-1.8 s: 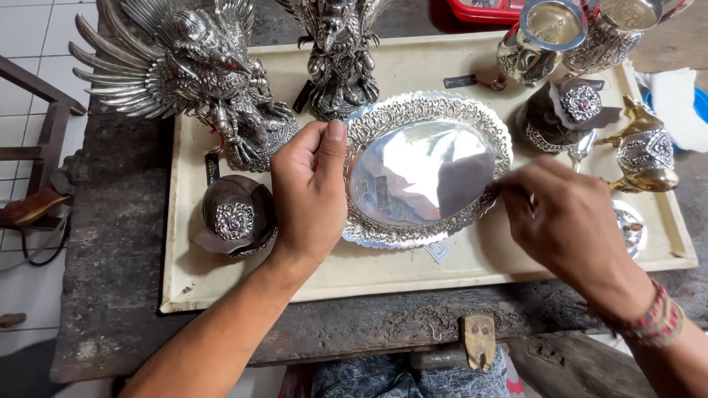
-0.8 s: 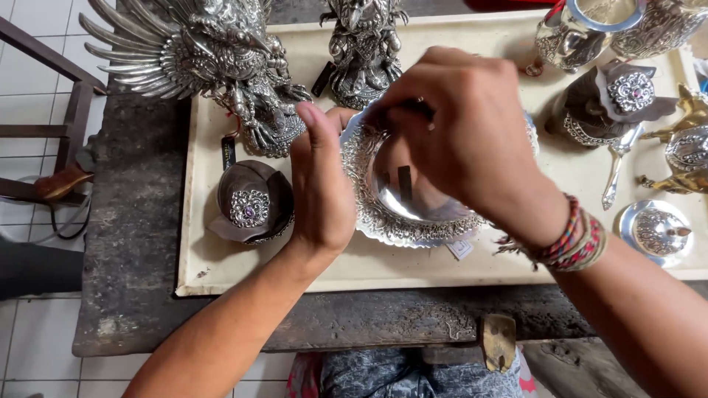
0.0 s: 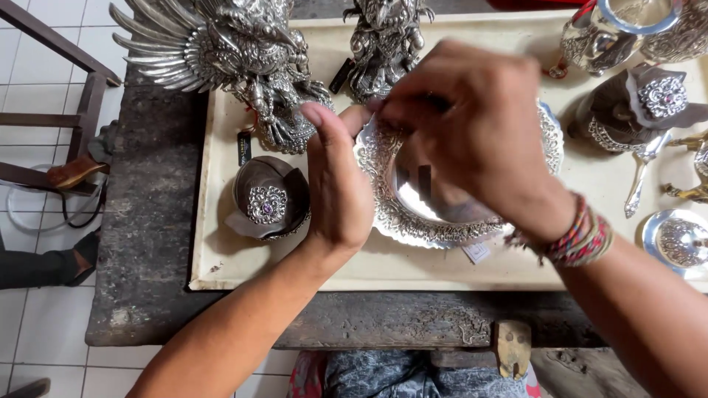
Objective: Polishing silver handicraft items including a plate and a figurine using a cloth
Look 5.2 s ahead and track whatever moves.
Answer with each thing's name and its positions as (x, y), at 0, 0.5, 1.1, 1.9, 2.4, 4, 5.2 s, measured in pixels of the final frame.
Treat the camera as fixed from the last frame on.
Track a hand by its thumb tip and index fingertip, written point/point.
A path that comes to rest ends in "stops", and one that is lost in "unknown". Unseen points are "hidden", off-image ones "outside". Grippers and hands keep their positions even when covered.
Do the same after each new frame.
oval silver plate with ornate rim: (454, 171) (453, 167) (507, 152) (523, 183) (513, 180) (521, 186) (556, 180)
maroon polishing cloth: (415, 107) (545, 168) (591, 227) hidden hidden hidden hidden
brown figurine with silver trim and pink gem: (639, 108) (639, 108) (639, 108) (639, 108) (639, 108) (676, 94) (653, 94)
left hand: (311, 109)/(399, 137) (342, 100)/(344, 155) (437, 233)/(444, 190) (584, 269)/(571, 273) (583, 267)/(569, 278) (632, 273)/(582, 292) (569, 307)/(544, 273)
right hand: (390, 101)/(386, 105) (547, 159)/(556, 187) (599, 218)/(563, 201) (612, 188)/(614, 181) outside (646, 136)/(666, 65) (673, 51)/(672, 28)

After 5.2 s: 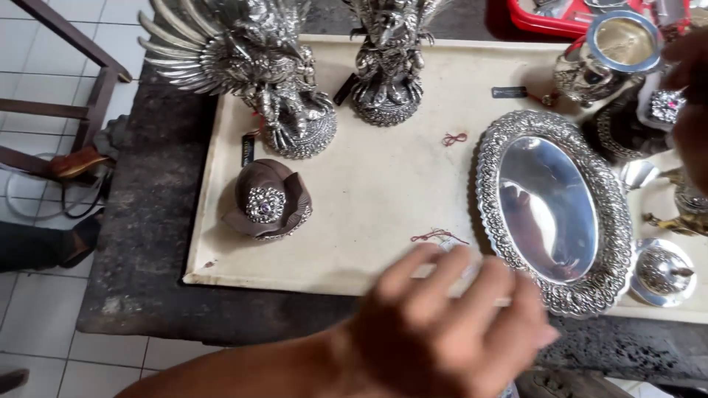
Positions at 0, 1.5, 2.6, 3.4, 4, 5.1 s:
maroon polishing cloth: hidden (414, 197) (444, 171) (437, 198) (436, 188) (419, 211)
brown figurine with silver trim and purple gem: (268, 200) (411, 198) (424, 199) stops
brown figurine with silver trim and pink gem: (639, 122) (624, 113) stops
left hand: (542, 313)/(522, 282) (430, 239)/(406, 166) stops
right hand: (659, 83)/(659, 61) (455, 215)/(424, 212) (463, 189)/(452, 188) (473, 244)/(439, 224) (459, 217)/(440, 206) (437, 223)/(422, 209)

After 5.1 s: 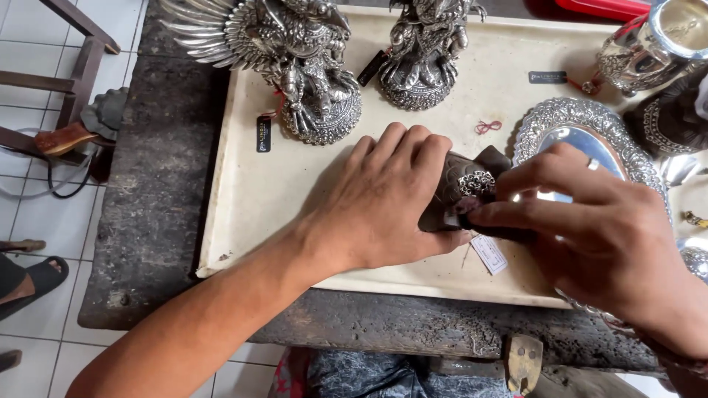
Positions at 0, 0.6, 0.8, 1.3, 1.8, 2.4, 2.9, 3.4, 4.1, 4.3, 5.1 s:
maroon polishing cloth: (467, 211) (484, 210) (474, 167) (503, 184) (515, 219) (487, 224) (470, 175) (471, 167) (476, 197) (468, 200) (475, 194)
right hand: (487, 224)/(471, 209) (488, 197)/(470, 195) (482, 158)/(460, 158) (506, 189)/(504, 191) (528, 211)/(508, 216) (478, 208)/(504, 218) (457, 167)/(489, 179) (464, 159)/(482, 170) (499, 203)/(468, 187) (498, 228)/(469, 217) (467, 190)/(503, 198)

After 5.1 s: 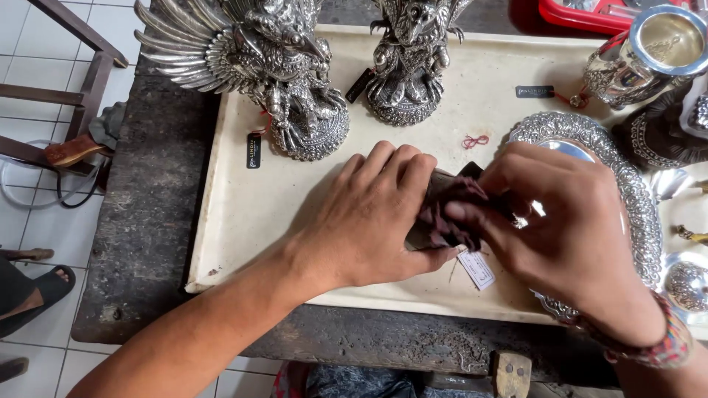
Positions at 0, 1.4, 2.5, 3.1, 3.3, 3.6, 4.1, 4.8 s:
maroon polishing cloth: (454, 212) (455, 206) (465, 219) (451, 201) (452, 212) (450, 199) (453, 193) (475, 183)
brown figurine with silver trim and purple gem: (437, 208) (434, 211) (441, 209) (438, 222) (436, 217) (435, 220) (441, 221) (448, 215)
right hand: (445, 209)/(481, 217) (442, 214)/(487, 225) (455, 233)/(473, 231) (432, 202)/(465, 209) (449, 225)/(461, 223) (432, 203)/(471, 210) (432, 195)/(482, 205) (461, 192)/(484, 194)

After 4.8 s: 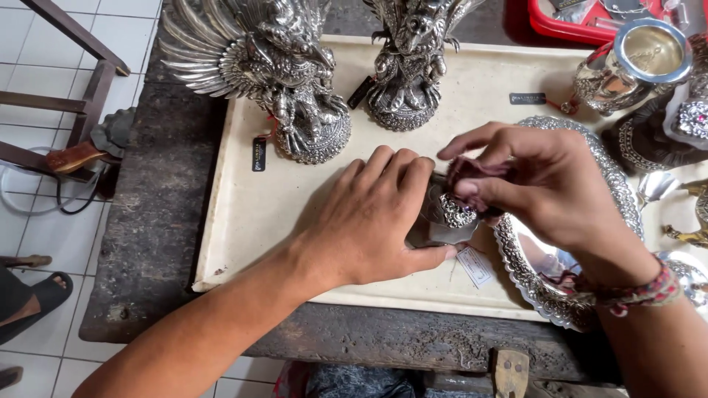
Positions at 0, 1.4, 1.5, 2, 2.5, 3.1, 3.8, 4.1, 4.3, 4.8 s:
maroon polishing cloth: (471, 181) (511, 209) (493, 227) (475, 222) (482, 212) (455, 209) (468, 215) (475, 221) (477, 220) (487, 194)
left hand: (452, 257)/(422, 178) (454, 257)/(424, 179) (454, 259)/(424, 179) (460, 258)/(428, 179) (453, 259)/(427, 179) (460, 257)/(426, 182) (459, 259)/(426, 180) (460, 262)/(426, 182) (458, 264)/(425, 183) (463, 268)/(434, 181)
right hand: (458, 190)/(480, 192) (509, 214)/(496, 198) (485, 234)/(487, 214) (467, 236)/(468, 199) (475, 215)/(486, 210) (446, 213)/(475, 207) (445, 228)/(468, 206) (471, 225)/(478, 207) (465, 228)/(479, 211) (487, 186)/(495, 181)

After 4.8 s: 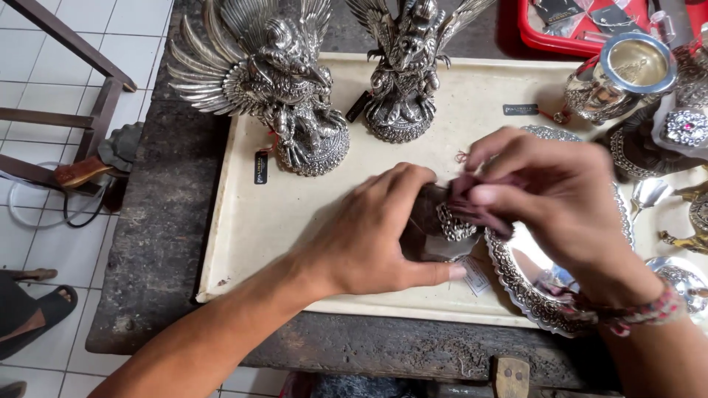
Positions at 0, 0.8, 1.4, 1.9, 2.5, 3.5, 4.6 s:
maroon polishing cloth: (480, 203) (437, 250) (442, 259) (456, 281) (437, 276) (428, 282) (467, 259)
brown figurine with silver trim and purple gem: (442, 223) (424, 197) (426, 204) (405, 241) (419, 227) (408, 232) (397, 213)
left hand: (459, 276)/(429, 192) (436, 224)/(426, 172) (423, 224)/(433, 185) (378, 218)/(432, 204) (415, 235)/(427, 201) (391, 220)/(424, 203) (380, 197)/(412, 181)
right hand: (479, 196)/(488, 191) (423, 246)/(450, 178) (442, 255)/(458, 198) (461, 272)/(458, 233) (416, 288)/(457, 223) (433, 282)/(458, 230) (481, 258)/(469, 234)

